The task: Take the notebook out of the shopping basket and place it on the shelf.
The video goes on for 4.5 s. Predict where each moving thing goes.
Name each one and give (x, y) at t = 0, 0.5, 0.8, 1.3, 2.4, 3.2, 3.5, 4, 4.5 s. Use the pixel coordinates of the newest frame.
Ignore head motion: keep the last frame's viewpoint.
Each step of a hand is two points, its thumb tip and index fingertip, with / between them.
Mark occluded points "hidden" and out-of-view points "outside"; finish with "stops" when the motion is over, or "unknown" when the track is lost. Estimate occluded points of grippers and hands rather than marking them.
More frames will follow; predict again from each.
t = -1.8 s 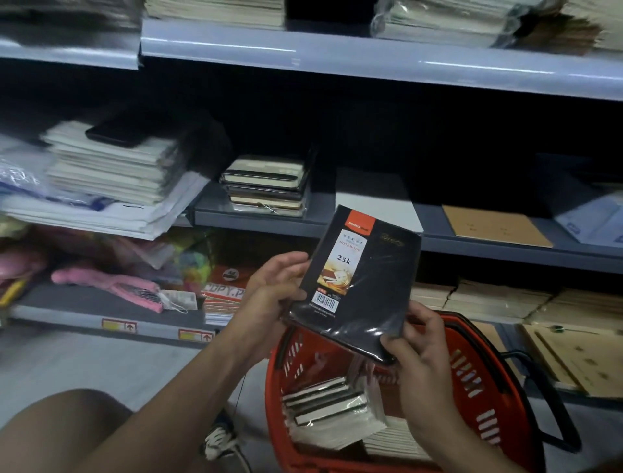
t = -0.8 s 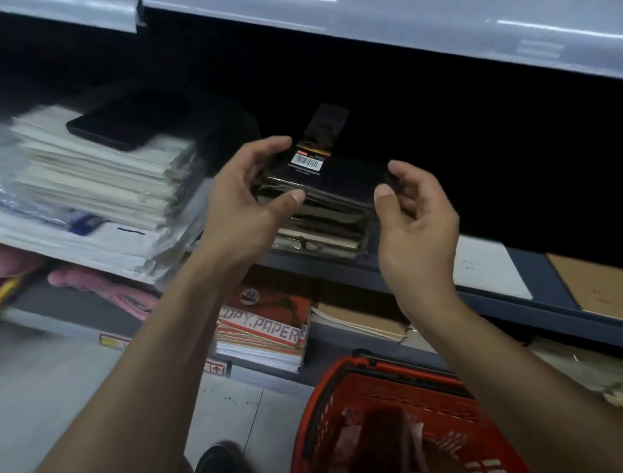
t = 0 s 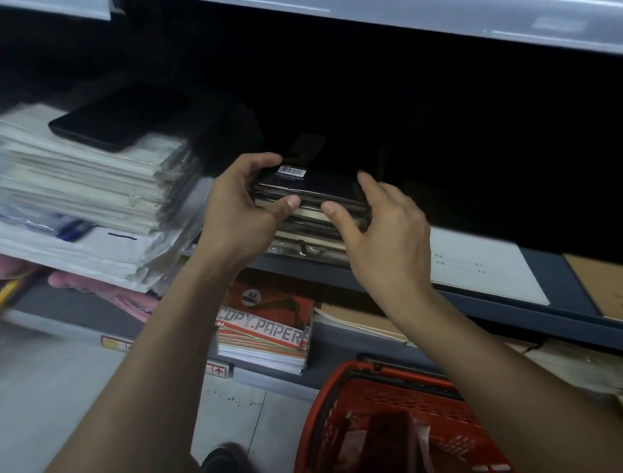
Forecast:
black notebook with 25k label: (389, 444) (389, 444) (389, 444) (389, 444) (389, 444) outside outside outside outside
left hand: (297, 197)/(280, 160) (281, 208)/(254, 167) (272, 241)/(260, 208) (342, 348)/(333, 306) (393, 429)/(401, 425) (385, 433)/(367, 449) (400, 434)/(388, 458) (418, 470)/outside outside/(454, 448)
right hand: (329, 201)/(366, 171) (360, 237)/(397, 198) (389, 278)/(414, 243) (473, 362)/(491, 318) (437, 450)/(438, 449) (405, 465)/(411, 443) (434, 468)/(434, 448) outside outside

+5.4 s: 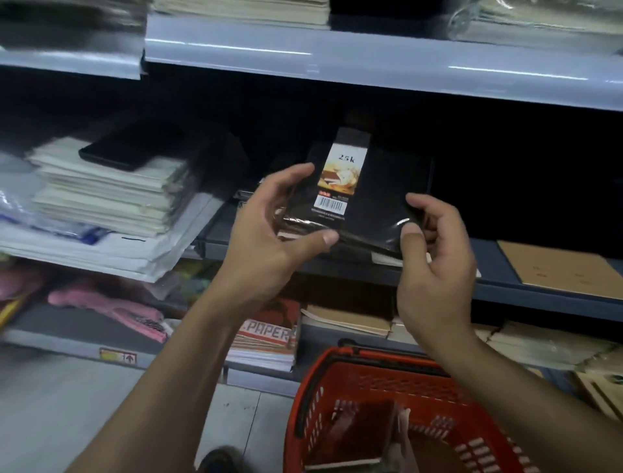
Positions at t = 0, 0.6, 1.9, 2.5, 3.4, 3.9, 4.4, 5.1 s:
black notebook with 25k label: (358, 187) (291, 158) (291, 177) stops
black notebook with 25k label: (352, 434) (352, 434) (352, 434) (352, 434) (352, 434) (365, 449) (367, 444) (412, 446)
left hand: (333, 239)/(310, 172) (273, 175)/(257, 148) (271, 252)/(269, 225) (333, 331)/(335, 303) (369, 393)/(374, 388) unknown
right hand: (411, 226)/(409, 200) (307, 181)/(333, 155) (356, 263)/(369, 241) (430, 329)/(440, 303) (426, 410)/(428, 397) (392, 436)/(391, 421) (393, 434)/(389, 426) outside/(437, 436)

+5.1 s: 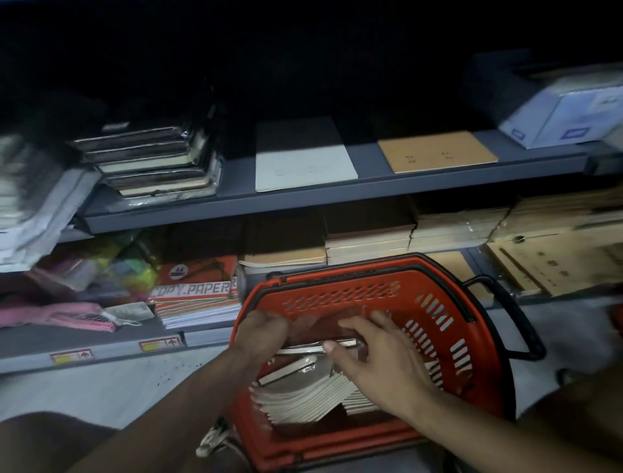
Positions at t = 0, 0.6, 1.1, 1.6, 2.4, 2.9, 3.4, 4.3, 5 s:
black notebook with 25k label: (313, 334) (348, 274) (278, 196) (164, 102) (137, 110) (141, 115) stops
black A5 notebook with white band: (289, 369) (289, 369) (289, 369) (289, 369) (289, 369) (289, 369) (289, 369) (289, 369) (291, 350)
left hand: (302, 324)/(299, 329) (311, 309)/(308, 274) (250, 252)/(230, 191) (137, 146)/(102, 96) (108, 125)/(87, 109) (76, 151)/(44, 129) (125, 211)/(120, 193) (244, 262)/(245, 241) (295, 336)/(291, 338)
right hand: (328, 344)/(337, 320) (362, 330)/(379, 283) (305, 252)/(327, 206) (173, 135)/(191, 90) (147, 124)/(170, 98) (211, 169)/(218, 133) (266, 207)/(272, 179) (332, 249)/(334, 221) (316, 344)/(321, 332)

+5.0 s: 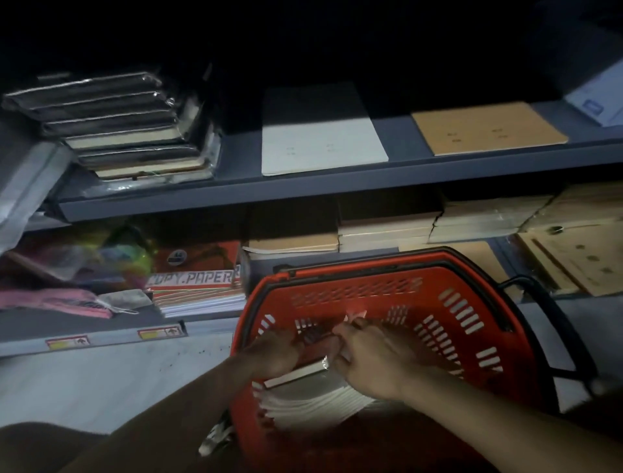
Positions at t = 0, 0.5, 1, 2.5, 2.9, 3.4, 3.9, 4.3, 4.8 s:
black A5 notebook with white band: (300, 356) (304, 360) (314, 361) (302, 233) (217, 97) (101, 44) (103, 59) (92, 67) (83, 67)
right hand: (330, 354)/(334, 338) (312, 364)/(310, 343) (312, 378)/(309, 352) (296, 367)/(341, 263) (206, 201)/(240, 104) (69, 73)/(93, 4) (66, 69)/(109, 32) (74, 75)/(102, 29) (178, 113)/(195, 66)

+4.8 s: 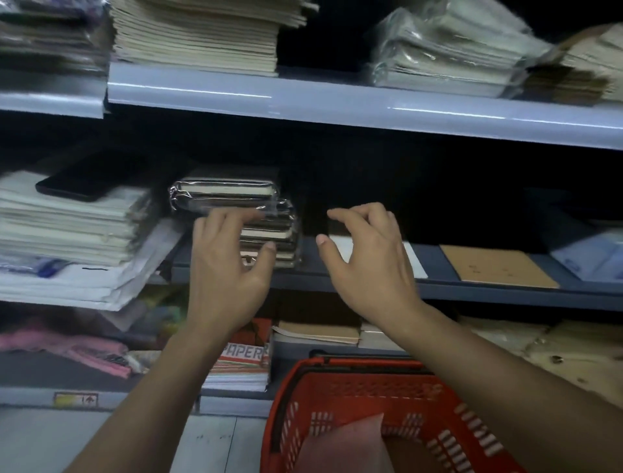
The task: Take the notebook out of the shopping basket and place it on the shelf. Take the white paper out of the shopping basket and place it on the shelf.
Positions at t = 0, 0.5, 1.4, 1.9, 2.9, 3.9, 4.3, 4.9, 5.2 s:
white paper booklets: (343, 449) (343, 449) (343, 449) (348, 453) outside (433, 375) (429, 290) (383, 225) (372, 240)
left hand: (269, 243)/(262, 218) (361, 340)/(362, 312) unknown
right hand: (323, 236)/(333, 209) (432, 322)/(434, 301) (398, 453)/(401, 472) (367, 456)/(373, 463) outside (500, 426)/(489, 416) (494, 324)/(481, 314) (431, 250)/(428, 237) (407, 257)/(404, 252)

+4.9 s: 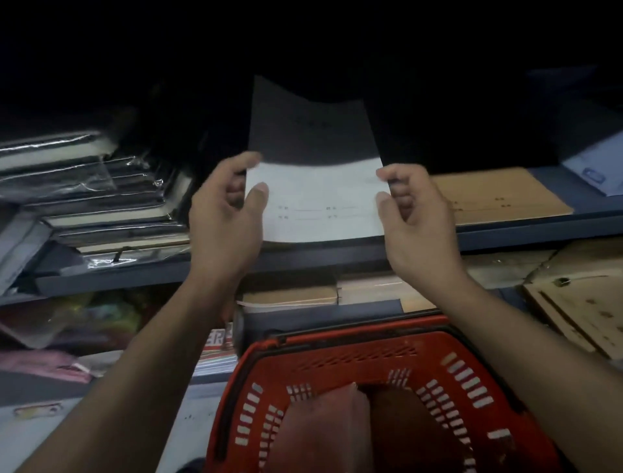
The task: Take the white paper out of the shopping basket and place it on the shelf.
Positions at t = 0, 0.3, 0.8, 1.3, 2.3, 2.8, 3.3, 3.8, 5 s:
white paper booklets: (314, 168) (310, 190) stops
white paper booklets: (316, 431) (316, 431) (316, 431) (316, 431) (316, 431) (316, 431) (316, 431) (310, 442) (341, 426)
left hand: (259, 186)/(253, 154) (268, 201)/(263, 185) (301, 239)/(269, 199) (298, 238)/(266, 199) (266, 342)/(252, 292) (270, 371)/(262, 326) (280, 428)/(284, 422) (287, 450)/(280, 452) (300, 458)/(307, 467)
right hand: (386, 194)/(382, 174) (355, 208)/(356, 199) (345, 230)/(361, 197) (351, 228)/(362, 196) (379, 343)/(378, 306) (372, 371)/(369, 337) (343, 421)/(346, 420) (329, 443)/(342, 446) outside/(384, 456)

